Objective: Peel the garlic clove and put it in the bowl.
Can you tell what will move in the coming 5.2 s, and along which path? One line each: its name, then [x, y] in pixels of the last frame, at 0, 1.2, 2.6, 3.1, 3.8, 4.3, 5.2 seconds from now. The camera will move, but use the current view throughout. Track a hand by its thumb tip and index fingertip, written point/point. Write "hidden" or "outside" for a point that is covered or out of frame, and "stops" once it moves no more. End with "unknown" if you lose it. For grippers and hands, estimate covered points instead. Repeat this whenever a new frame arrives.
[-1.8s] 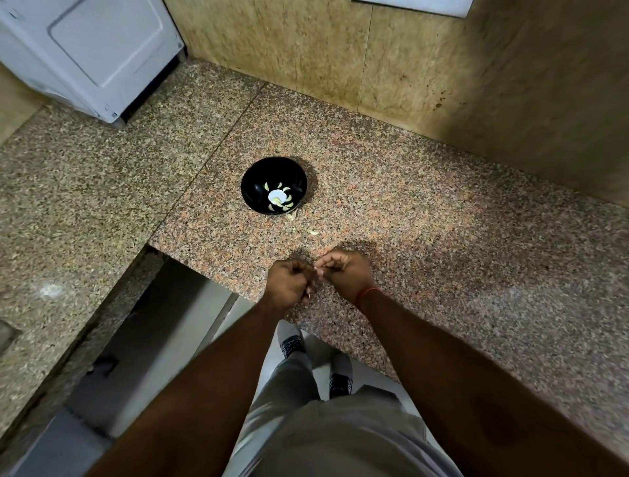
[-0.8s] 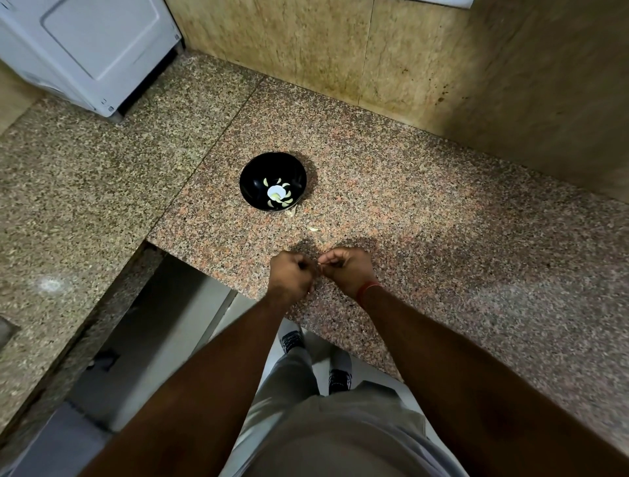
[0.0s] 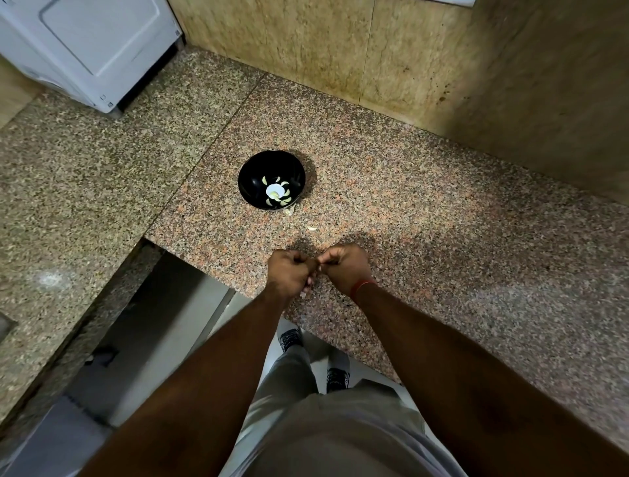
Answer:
bits of garlic skin: [318, 265] [319, 265] [310, 266] [313, 266] [330, 268] [302, 281] [198, 374]
left hand: [314, 265]/[312, 269] [313, 270]/[313, 272] [305, 269]/[305, 275] [301, 274]/[305, 280] [293, 287]/[299, 289] [291, 300]/[300, 300] [184, 401]/[186, 401]
right hand: [325, 269]/[320, 267] [324, 266]/[323, 267] [314, 273]/[313, 264] [317, 267]/[316, 266] [332, 274]/[324, 271] [315, 282]/[304, 277] [194, 377]/[193, 381]

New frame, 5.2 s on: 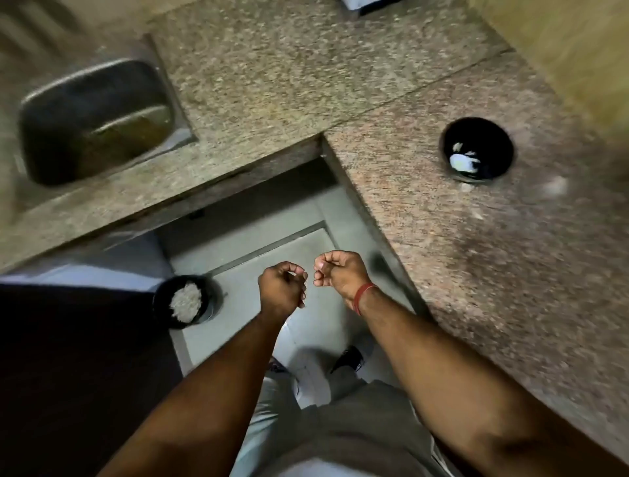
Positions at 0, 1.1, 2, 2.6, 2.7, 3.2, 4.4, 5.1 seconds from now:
peeled garlic clove: [478, 215] [478, 215] [478, 215] [478, 215] [478, 215] [478, 215] [467, 203] [476, 181]
bits of garlic skin: [316, 268] [163, 307] hidden hidden hidden hidden hidden hidden
left hand: [294, 280]/[296, 282] [160, 306]/[167, 305] [147, 312]/[156, 307] [170, 266]/[172, 260] [188, 251]/[189, 244] [362, 223]/[359, 215] [431, 220]/[439, 211] [435, 209]/[443, 192]
right hand: [312, 268]/[311, 270] [161, 309]/[163, 310] [173, 314]/[168, 305] [179, 269]/[177, 252] [201, 254]/[202, 236] [372, 228]/[373, 205] [488, 197]/[479, 196] [498, 183]/[490, 173]

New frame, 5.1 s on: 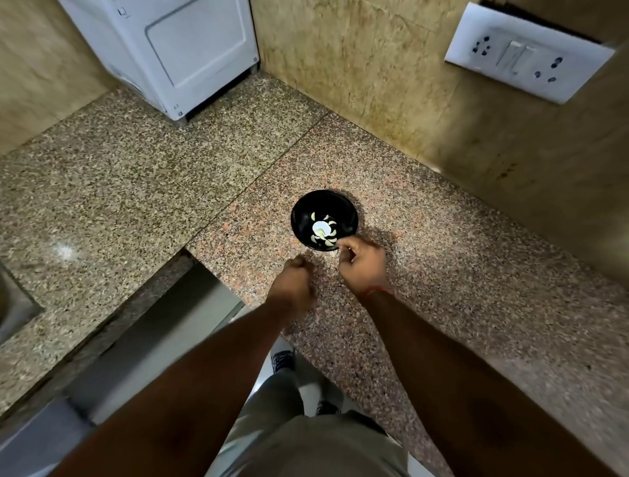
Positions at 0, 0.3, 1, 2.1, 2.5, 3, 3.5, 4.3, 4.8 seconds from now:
garlic clove with papery skin: hidden hidden [342, 265] [332, 313] [330, 316] [326, 316] [326, 315] [332, 314] [327, 310]
left hand: [312, 287]/[314, 266] [314, 292]/[321, 270] [310, 290]/[320, 266] [323, 318]/[331, 315] [323, 316]/[321, 322] [325, 317]/[317, 322] [324, 316]/[317, 319] [326, 318]/[330, 324] [317, 315]/[321, 320]
right hand: [347, 253]/[339, 244] [356, 270]/[350, 262] [345, 270]/[343, 268] [342, 313]/[337, 325] [343, 319]/[339, 325] [337, 311]/[337, 318] [334, 312]/[335, 321] [339, 317]/[337, 313] [347, 311]/[340, 308]

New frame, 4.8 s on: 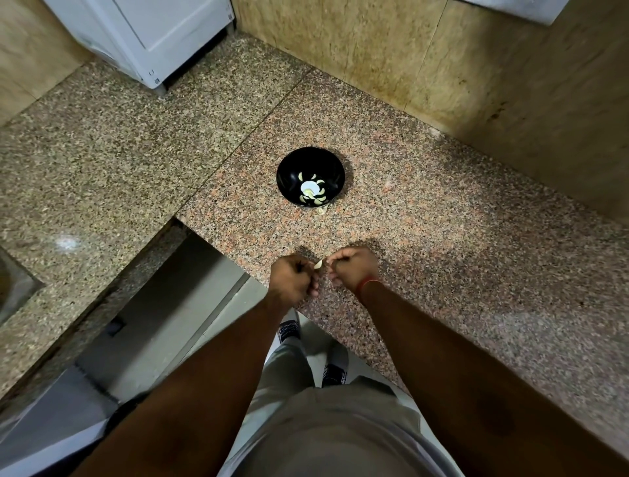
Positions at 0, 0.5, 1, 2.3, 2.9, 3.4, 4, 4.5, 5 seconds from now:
garlic clove with papery skin: [318, 265] [320, 262] [323, 261] [323, 265] [332, 262] [332, 268] stops
left hand: [309, 271]/[313, 275] [311, 270]/[315, 277] [315, 271]/[319, 274] [314, 272]/[318, 275] [310, 272]/[318, 272] [326, 276]/[328, 274] stops
right hand: [338, 264]/[331, 262] [339, 267]/[330, 261] [326, 270]/[328, 263] [327, 272]/[327, 265] [337, 272]/[338, 265] stops

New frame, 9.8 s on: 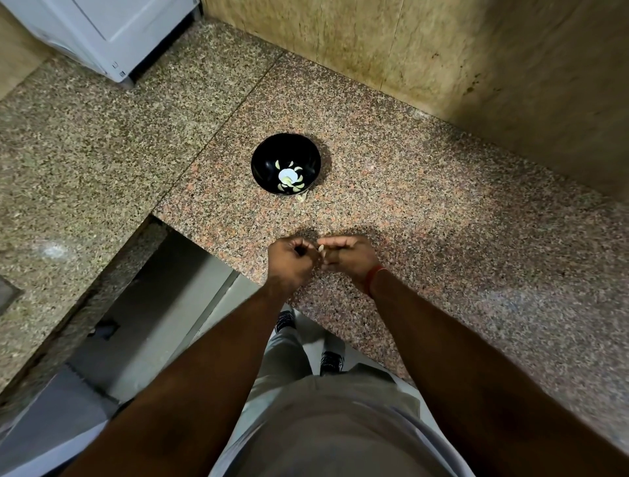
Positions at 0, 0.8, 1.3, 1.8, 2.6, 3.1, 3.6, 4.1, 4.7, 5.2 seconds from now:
garlic clove with papery skin: [320, 248] [323, 249] [321, 247] [319, 249] [319, 247] [321, 248] [321, 249] [344, 241] [339, 244] [334, 246]
left hand: [312, 255]/[315, 254] [314, 254]/[319, 253] [318, 254]/[320, 253] [313, 257]/[318, 257] [310, 252]/[313, 254] [307, 252]/[312, 255] [318, 254]/[318, 254] [302, 261]/[308, 261] [295, 270]/[304, 276] [288, 272]/[292, 267]
right hand: [325, 261]/[320, 248] [328, 259]/[326, 247] [328, 257]/[325, 249] [323, 258]/[322, 250] [322, 259]/[319, 244] [324, 258]/[319, 245] [320, 262]/[319, 247] [349, 251]/[340, 238] [334, 256]/[307, 247] [340, 294]/[322, 285]

